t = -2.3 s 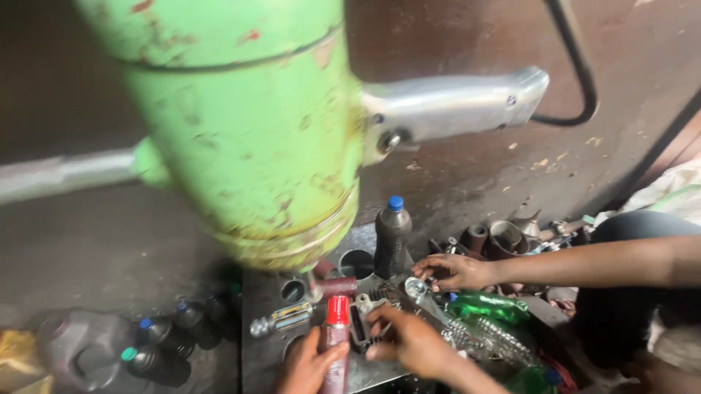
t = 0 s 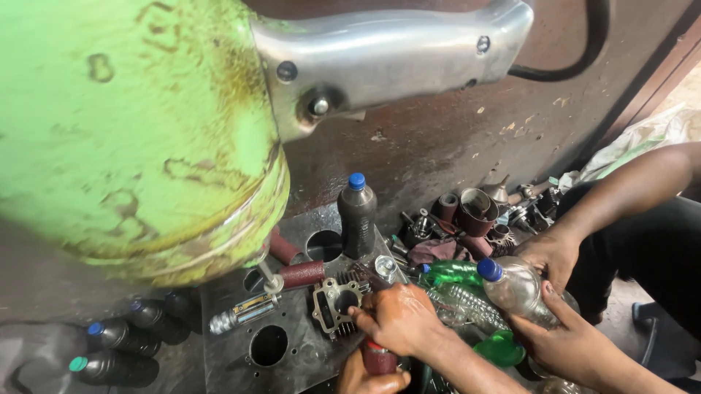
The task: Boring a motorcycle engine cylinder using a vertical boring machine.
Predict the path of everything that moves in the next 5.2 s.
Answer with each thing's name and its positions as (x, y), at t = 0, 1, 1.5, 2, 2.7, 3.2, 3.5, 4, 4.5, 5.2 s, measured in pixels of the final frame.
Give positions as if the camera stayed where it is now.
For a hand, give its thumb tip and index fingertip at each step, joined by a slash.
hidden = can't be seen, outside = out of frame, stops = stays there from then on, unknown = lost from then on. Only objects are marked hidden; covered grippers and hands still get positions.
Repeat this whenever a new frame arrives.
green boring machine with two metal handles: (131, 109) (131, 109) (131, 109) (131, 109) (282, 138) (331, 128) (322, 114) (282, 45) (296, 138) (290, 124)
red honing tool with abrasive sleeve: (379, 359) (347, 292) (334, 306) (336, 310) hidden hidden hidden (320, 329) stops
finned motorcycle engine cylinder: (342, 304) (342, 304) (333, 339) (333, 330) (323, 337) stops
left hand: outside/(383, 360) (353, 315)/(345, 277) (347, 326)/(341, 295) (350, 333)/(331, 284) (315, 307)/(307, 293) (284, 293)/(303, 306) (273, 293)/(292, 303) (296, 266)/(246, 211) (342, 271)/(329, 231) (329, 269)/(311, 236)
right hand: (351, 315)/(371, 323) (379, 262)/(394, 250) (323, 290)/(345, 279) (333, 315)/(327, 289) (357, 320)/(351, 301) (377, 310)/(373, 299) (369, 322)/(375, 308) (358, 287)/(352, 283) (385, 224)/(422, 105) (389, 211)/(448, 111)

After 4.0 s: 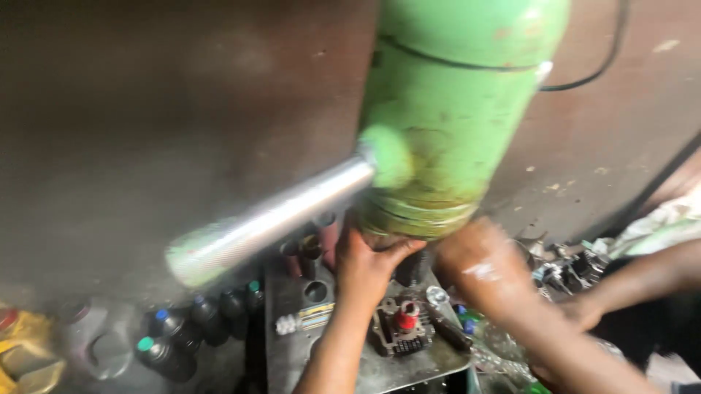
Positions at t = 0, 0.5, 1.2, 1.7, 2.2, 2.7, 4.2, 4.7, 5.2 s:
green boring machine with two metal handles: (449, 104) (448, 160) (434, 148) (441, 143) (446, 138) (438, 143) (439, 171) (439, 168) (454, 145)
red honing tool with abrasive sleeve: (407, 318) (407, 318) (407, 318) (421, 295) (423, 299) (421, 298) (416, 299) (414, 298) (421, 293)
left hand: (427, 246)/(382, 205) (439, 258)/(429, 229) (409, 260)/(396, 233) (346, 186)/(338, 174) (358, 192)/(343, 172) (348, 192)/(337, 176) (348, 204)/(339, 201) (346, 202)/(340, 197) (357, 195)/(344, 177)
right hand: (452, 270)/(451, 266) (519, 220)/(536, 152) (513, 214)/(549, 157) (518, 206)/(528, 116) (546, 162)/(549, 135) (541, 165)/(542, 137) (526, 183)/(529, 158) (528, 181)/(526, 158) (559, 167)/(548, 129)

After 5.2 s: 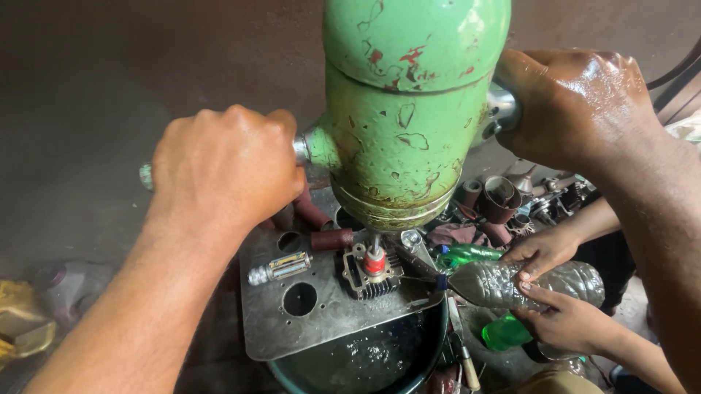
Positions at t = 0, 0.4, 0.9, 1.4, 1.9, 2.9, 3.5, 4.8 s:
green boring machine with two metal handles: (407, 98) (409, 78) (394, 102) (380, 125) (383, 146) (404, 78) (376, 109) (401, 107)
left hand: (289, 167)/(273, 148) (275, 149)/(261, 125) (265, 153)/(258, 146) (266, 171)/(259, 166) (288, 190)/(270, 185) (270, 149)/(259, 125) (256, 141)/(255, 135) (300, 180)/(271, 163)
right hand: (516, 118)/(504, 73) (528, 107)/(532, 65) (516, 122)/(522, 96) (497, 130)/(499, 108) (479, 141)/(483, 121) (509, 105)/(515, 71) (516, 127)/(507, 104) (508, 119)/(493, 74)

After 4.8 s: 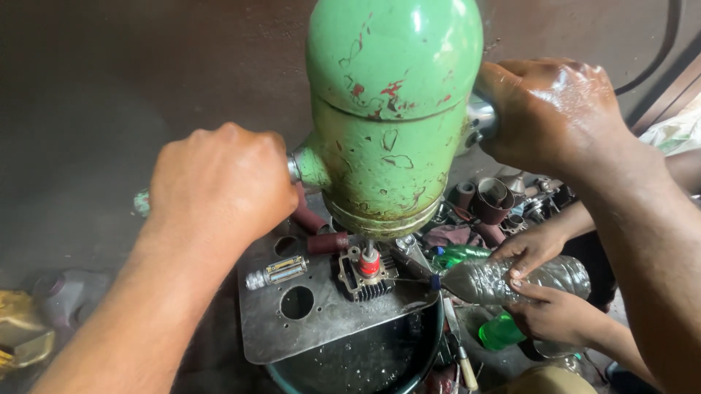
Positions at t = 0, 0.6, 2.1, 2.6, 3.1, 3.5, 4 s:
green boring machine with two metal handles: (391, 118) (372, 140) (377, 117) (371, 162) (385, 169) (388, 118) (382, 132)
left hand: (292, 192)/(265, 176) (251, 178)/(247, 172) (268, 170)/(251, 148) (259, 189)/(256, 188) (298, 195)/(284, 215) (301, 196)/(268, 179) (273, 181)/(258, 170)
right hand: (497, 127)/(481, 83) (508, 142)/(500, 126) (495, 119)/(499, 103) (494, 148)/(480, 136) (478, 149)/(464, 126) (490, 116)/(477, 87) (497, 136)/(480, 99)

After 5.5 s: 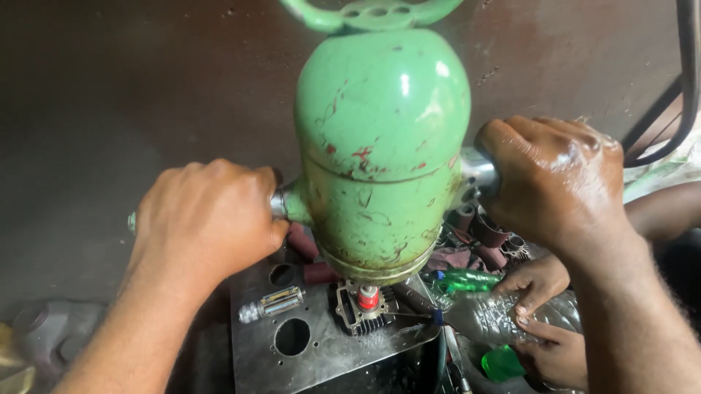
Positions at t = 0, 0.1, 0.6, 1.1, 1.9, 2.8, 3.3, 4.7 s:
green boring machine with two metal handles: (381, 170) (380, 174) (377, 209) (407, 174) (375, 193) (392, 154) (367, 197) (377, 192)
left hand: (267, 222)/(258, 209) (266, 222)/(257, 205) (277, 240)/(268, 230) (291, 235)/(280, 229) (273, 231)/(265, 220) (265, 206)/(259, 193) (265, 232)/(262, 214) (282, 229)/(270, 208)
right hand: (505, 176)/(504, 153) (501, 184)/(498, 159) (474, 201)/(477, 182) (514, 175)/(493, 136) (497, 195)/(489, 176) (518, 166)/(518, 148) (478, 200)/(481, 183) (487, 197)/(485, 180)

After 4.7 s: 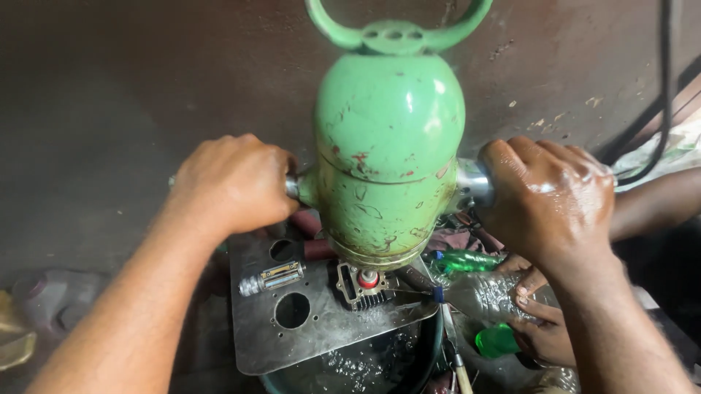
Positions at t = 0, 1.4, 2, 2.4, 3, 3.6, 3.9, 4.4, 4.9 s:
green boring machine with two metal handles: (388, 173) (391, 172) (411, 129) (398, 146) (411, 171) (408, 129) (392, 170) (417, 169) (402, 138)
left hand: (293, 206)/(281, 186) (295, 210)/(284, 199) (290, 199)/(274, 185) (286, 197)/(275, 175) (317, 230)/(305, 227) (271, 183)/(275, 161) (296, 210)/(274, 197) (328, 235)/(317, 229) (277, 190)/(276, 168)
right hand: (496, 181)/(495, 164) (492, 179)/(489, 160) (512, 143)/(509, 105) (520, 152)/(522, 141) (481, 153)/(485, 132) (506, 140)/(523, 131) (497, 178)/(505, 159) (487, 152)/(479, 131) (519, 150)/(527, 134)

